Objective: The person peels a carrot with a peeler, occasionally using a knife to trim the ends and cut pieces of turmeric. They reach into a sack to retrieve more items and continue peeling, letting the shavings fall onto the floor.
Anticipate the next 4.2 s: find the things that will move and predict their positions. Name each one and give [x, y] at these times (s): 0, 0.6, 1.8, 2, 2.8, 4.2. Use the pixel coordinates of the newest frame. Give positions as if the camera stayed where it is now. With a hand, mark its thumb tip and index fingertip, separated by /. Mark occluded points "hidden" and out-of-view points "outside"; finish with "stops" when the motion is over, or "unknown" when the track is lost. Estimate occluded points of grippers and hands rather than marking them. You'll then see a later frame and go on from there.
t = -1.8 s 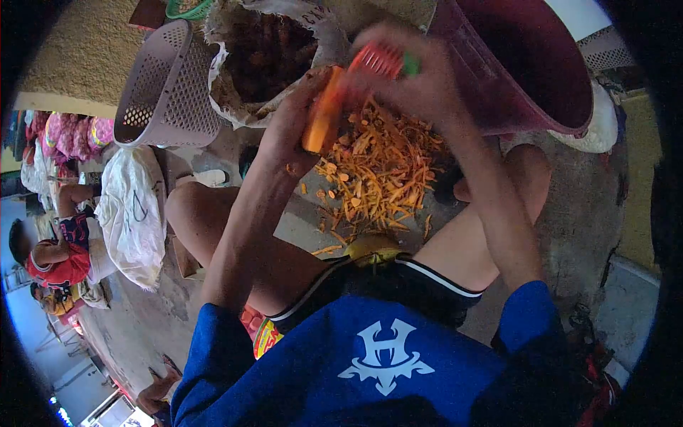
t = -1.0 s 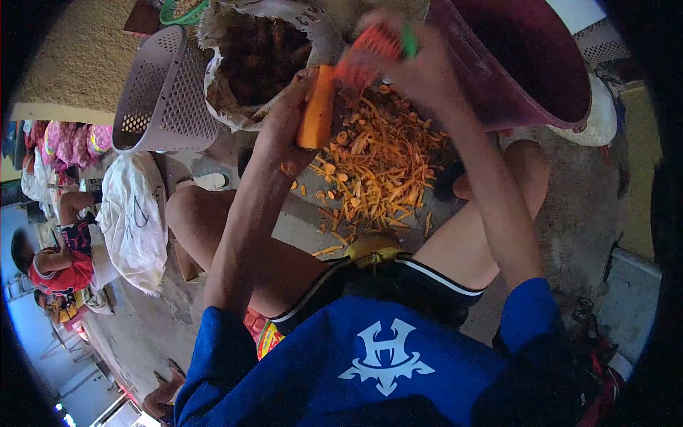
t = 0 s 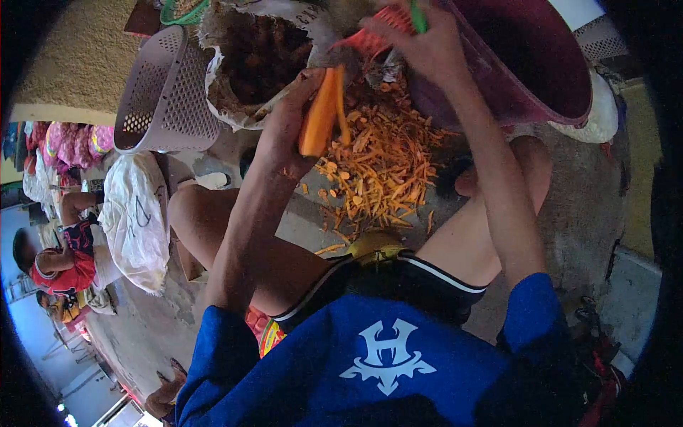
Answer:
peeled orange carrot: [319, 113] [316, 111] [315, 108] [316, 109] [327, 118] [313, 66]
orange-red plastic peeler: [376, 34] [341, 99] [333, 94] [382, 24] [390, 18] [352, 114]
green-handled knife: [416, 16] [385, 92] [375, 85] [426, 10] [436, 5] [346, 69]
left hand: [313, 75]/[333, 77] [314, 73]/[338, 70] [306, 66]/[328, 67] [306, 70]/[333, 70] [324, 76]/[344, 83] [330, 70]/[317, 63]
right hand: [364, 43]/[379, 25] [348, 70]/[353, 44] [333, 85]/[336, 49] [364, 28]/[383, 3] outside [351, 92]/[344, 65]

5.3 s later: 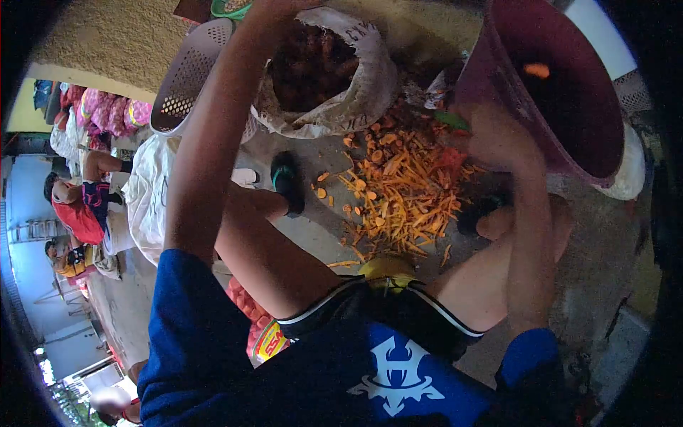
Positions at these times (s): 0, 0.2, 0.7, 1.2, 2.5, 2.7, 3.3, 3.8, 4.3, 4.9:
thick carrot with dirty skin: hidden hidden hidden hidden [328, 62] [332, 77] [374, 98] [364, 92] [376, 104] [376, 107]
orange-red plastic peeler: [451, 163] [463, 154] [455, 153] [464, 150] [423, 135] [400, 129] [411, 135] [416, 134] [434, 124] [422, 138]
green-handled knife: [444, 117] [460, 111] [454, 119] [474, 128] [428, 94] [401, 92] [405, 101] [422, 98] [443, 89] [413, 106]
left hand: outside [300, 62]/[306, 35] [276, 100]/[281, 85] [282, 74]/[276, 77] [342, 67]/[347, 59] [337, 70]/[345, 69] [370, 99]/[385, 97] [354, 96]/[376, 102] [358, 103]/[388, 113] [375, 123]/[377, 112]
right hand: [453, 141]/[461, 122] [462, 131]/[468, 109] [461, 136]/[465, 121] [474, 140]/[476, 118] [426, 119]/[438, 98] [411, 114]/[422, 99] [428, 123]/[428, 98] [422, 114]/[429, 98] [440, 110]/[444, 97] [431, 123]/[431, 105]

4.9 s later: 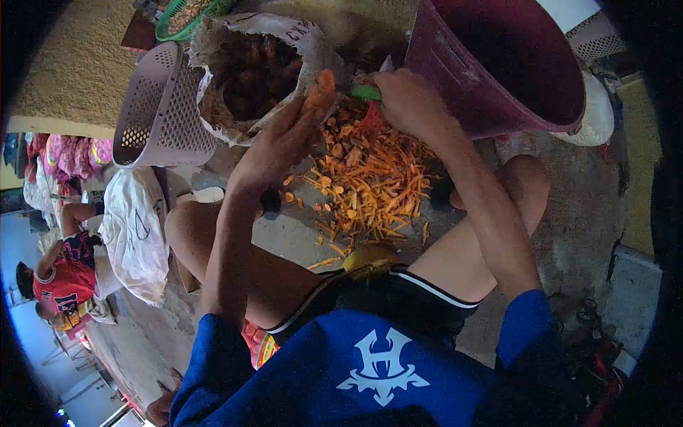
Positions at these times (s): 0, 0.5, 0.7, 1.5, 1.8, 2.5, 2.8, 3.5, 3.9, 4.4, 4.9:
thick carrot with dirty skin: [318, 98] [300, 95] [311, 91] [264, 93] [284, 86] [304, 92] [281, 86] [299, 91] [300, 124] [306, 128] [300, 131]
orange-red plastic peeler: [371, 121] [360, 113] [348, 117] [368, 106] [349, 121] [354, 120] [387, 97] [379, 105] [341, 92] [348, 64] [359, 55]
green-handled knife: [357, 91] [358, 81] [344, 91] [373, 62] [345, 76] [345, 86] [384, 57] [374, 66] [376, 58] [380, 40] [398, 36]
left hand: [318, 113]/[320, 104] [304, 112]/[300, 117] [313, 114]/[301, 111] [262, 87]/[264, 80] [281, 85]/[284, 83] [303, 99]/[297, 95] [281, 84]/[280, 88] [292, 91]/[296, 87] [285, 89]/[307, 84] [295, 86]/[317, 88] [290, 91]/[309, 90]
right hand: [378, 104]/[375, 87] [370, 98]/[373, 83] [360, 98]/[366, 84] [362, 79]/[369, 75] [342, 99]/[340, 89] [340, 98]/[352, 89] [377, 74]/[393, 73] [368, 84]/[385, 82] [330, 89]/[342, 67] [342, 68]/[361, 41] [340, 64]/[355, 41]

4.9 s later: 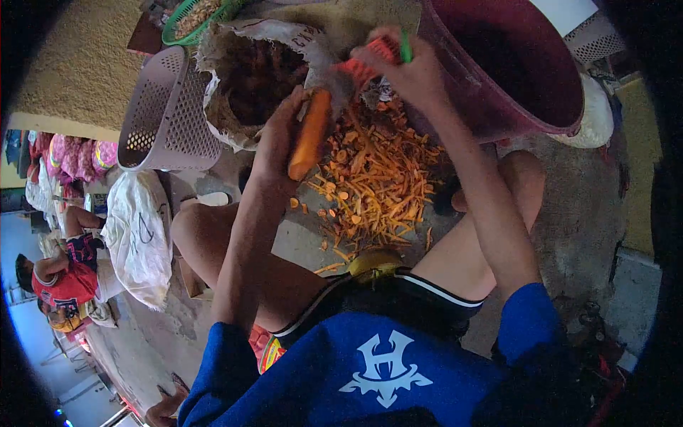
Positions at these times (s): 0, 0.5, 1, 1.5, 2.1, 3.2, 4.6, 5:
orange-red plastic peeler: [367, 61] [345, 96] [365, 59] [340, 94] [334, 111] [322, 129] [345, 100] [324, 124]
green-handled knife: [404, 43] [372, 80] [401, 45] [373, 79] [366, 98] [357, 107] [381, 85] [364, 110]
right hand: [349, 70]/[363, 48] [337, 99]/[350, 67] [345, 74]/[358, 51] [337, 95]/[347, 65] [334, 97]/[338, 64] [328, 107]/[330, 78] [333, 106]/[335, 71] [329, 97]/[336, 69]

